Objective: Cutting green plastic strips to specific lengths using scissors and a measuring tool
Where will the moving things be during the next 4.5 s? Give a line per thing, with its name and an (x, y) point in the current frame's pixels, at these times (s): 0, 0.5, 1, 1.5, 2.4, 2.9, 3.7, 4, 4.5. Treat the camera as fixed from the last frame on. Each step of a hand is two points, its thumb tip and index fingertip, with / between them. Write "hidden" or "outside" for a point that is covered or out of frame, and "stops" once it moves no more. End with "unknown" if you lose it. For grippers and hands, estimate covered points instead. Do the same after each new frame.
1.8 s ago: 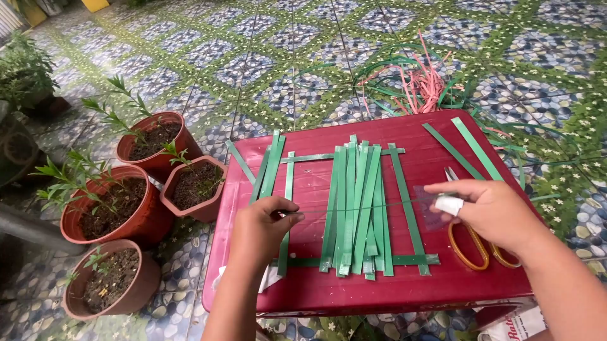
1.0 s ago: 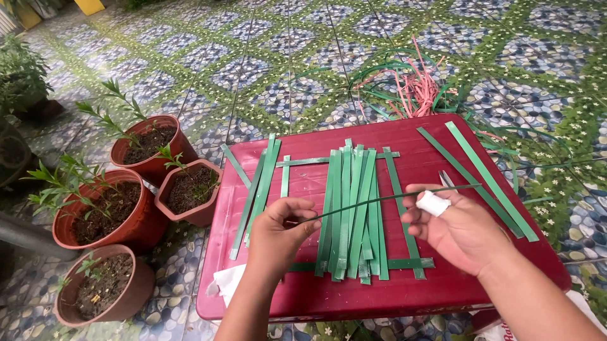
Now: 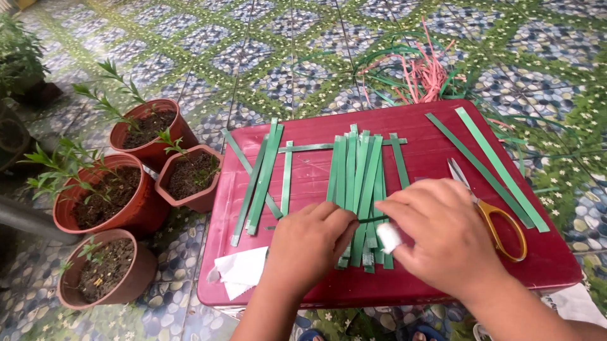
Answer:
green plastic strip: (368, 220) (372, 226) (371, 228) (368, 227) (364, 231) (365, 233) (367, 229) (363, 230) (368, 235)
left hand: (357, 222)/(347, 225) (364, 232)/(362, 233) (357, 232)/(360, 224) (358, 229)/(353, 242) (351, 239)/(343, 251) (356, 232)/(353, 247) (354, 229)/(350, 235) (360, 231)/(347, 234) (342, 245)/(353, 242)
right hand: (387, 224)/(378, 208) (394, 234)/(380, 225) (390, 228)/(381, 219) (395, 234)/(374, 228) (390, 243)/(381, 242) (390, 244)/(383, 247) (390, 235)/(381, 231) (388, 233)/(391, 239) (389, 236)/(388, 239)

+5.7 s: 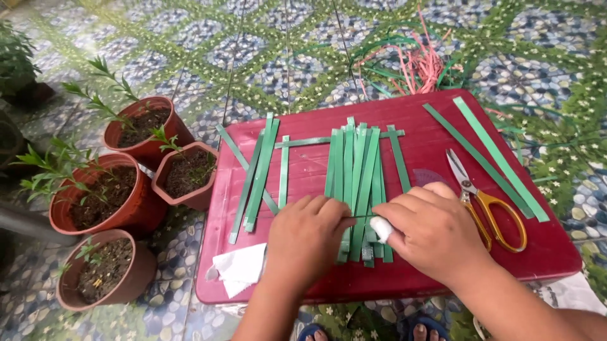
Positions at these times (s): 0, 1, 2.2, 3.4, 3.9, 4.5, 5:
green plastic strip: (360, 217) (357, 205) (360, 222) (363, 215) (361, 208) stops
left hand: (353, 217)/(342, 221) (316, 209)/(317, 212) (336, 241)/(340, 240) (332, 239)/(344, 230) (318, 241)/(337, 220) (310, 231)/(332, 215) (307, 232)/(331, 217)
right hand: (387, 217)/(378, 217) (408, 207)/(394, 196) (384, 235)/(370, 224) (398, 227)/(381, 213) (403, 225)/(381, 204) (417, 224)/(380, 199) (419, 216)/(394, 201)

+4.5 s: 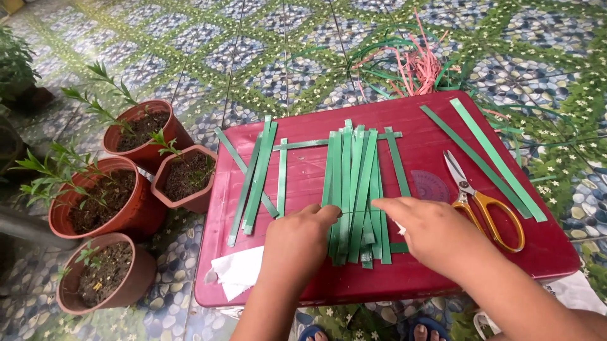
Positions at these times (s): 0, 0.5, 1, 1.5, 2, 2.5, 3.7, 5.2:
green plastic strip: (358, 211) (359, 210) (360, 212) (356, 203) (352, 196) (349, 202) (363, 222) (365, 224)
left hand: (307, 234)/(329, 218) (303, 235)/(328, 219) (306, 237)/(331, 217) (312, 212)/(314, 200) (272, 210)/(278, 205) (299, 209)/(310, 201) (350, 227)/(350, 221) (355, 228)/(352, 236)
right hand: (413, 226)/(377, 202) (416, 218)/(391, 203) (409, 220)/(386, 211) (419, 204)/(400, 192) (432, 197)/(425, 188) (406, 209)/(390, 195) (391, 228)/(375, 218) (386, 229)/(377, 225)

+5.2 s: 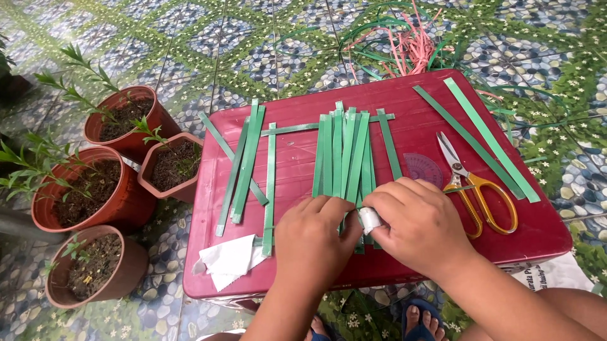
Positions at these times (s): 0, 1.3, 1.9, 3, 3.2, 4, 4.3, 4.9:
green plastic strip: (358, 207) (354, 203) (359, 204) (345, 187) (341, 180) (327, 172) (311, 170) (325, 158)
left hand: (348, 212)/(344, 220) (347, 207)/(347, 206) (351, 206)/(349, 212) (300, 189)/(306, 190) (279, 192)/(281, 187) (268, 171)/(263, 160) (324, 186)/(334, 185) (331, 189)/(347, 173)
right hand: (379, 212)/(370, 208) (373, 207)/(365, 203) (381, 209)/(368, 201) (402, 193)/(384, 178) (422, 184)/(407, 172) (402, 206)/(396, 201) (375, 252)/(357, 242) (413, 175)/(428, 153)

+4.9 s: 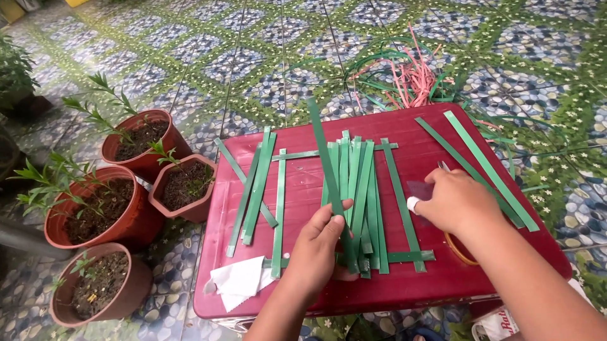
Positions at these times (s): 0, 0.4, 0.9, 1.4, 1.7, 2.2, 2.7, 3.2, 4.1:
green plastic strip: (332, 186) (329, 186) (338, 177) (341, 177) (325, 181) (270, 222) (260, 225) (243, 232) (237, 241)
clear plastic protractor: (418, 191) (422, 210) (373, 220) (366, 226) (394, 208) (417, 202) stops
yellow-handled scissors: (459, 248) (459, 248) (459, 248) (459, 248) (459, 248) (459, 248) (466, 205) (376, 233) (353, 245)
left hand: (338, 215)/(352, 200) (337, 218)/(344, 196) (346, 223)/(357, 209) (352, 226)/(359, 212) (347, 223)/(349, 209) (327, 213)/(332, 203) (331, 216)/(325, 204) (309, 205)/(307, 194) (316, 207)/(320, 204)
right hand: (415, 203)/(429, 182) (421, 202)/(423, 187) (382, 230)/(373, 212) (373, 240)/(358, 216) (409, 217)/(400, 187) (450, 199)/(465, 193) (472, 221)/(497, 238) (376, 229)/(360, 246) (355, 274)/(347, 271)

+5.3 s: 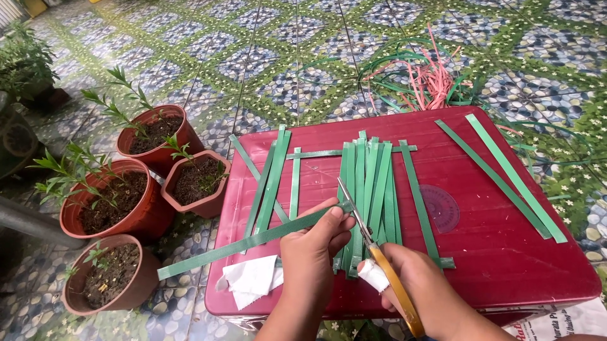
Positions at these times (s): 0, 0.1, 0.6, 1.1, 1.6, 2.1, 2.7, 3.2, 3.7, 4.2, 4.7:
green plastic strip: (256, 240) (257, 240) (272, 230) (298, 212) (341, 267) (395, 242) (344, 215) (350, 221) stops
yellow-handled scissors: (372, 247) (373, 247) (432, 202) (421, 208) (446, 194) (448, 199) (394, 254) stops
left hand: (338, 209)/(337, 200) (337, 210)/(338, 201) (361, 222)/(362, 213) (331, 198)/(346, 201) (358, 226)/(379, 222) (389, 244)/(397, 259) (343, 220)/(351, 224) (348, 226)/(352, 227) (350, 228)/(354, 230) (348, 226)/(353, 228) (350, 229)/(356, 234)
right hand: (382, 299)/(368, 274) (381, 289)/(370, 275) (404, 237)/(401, 229) (392, 250)/(399, 246) (416, 231)/(419, 221) (408, 243)/(408, 231) (386, 280)/(393, 274) (393, 279)/(394, 275) (394, 279)/(398, 276) (398, 280)/(400, 274) (403, 281)/(397, 277)

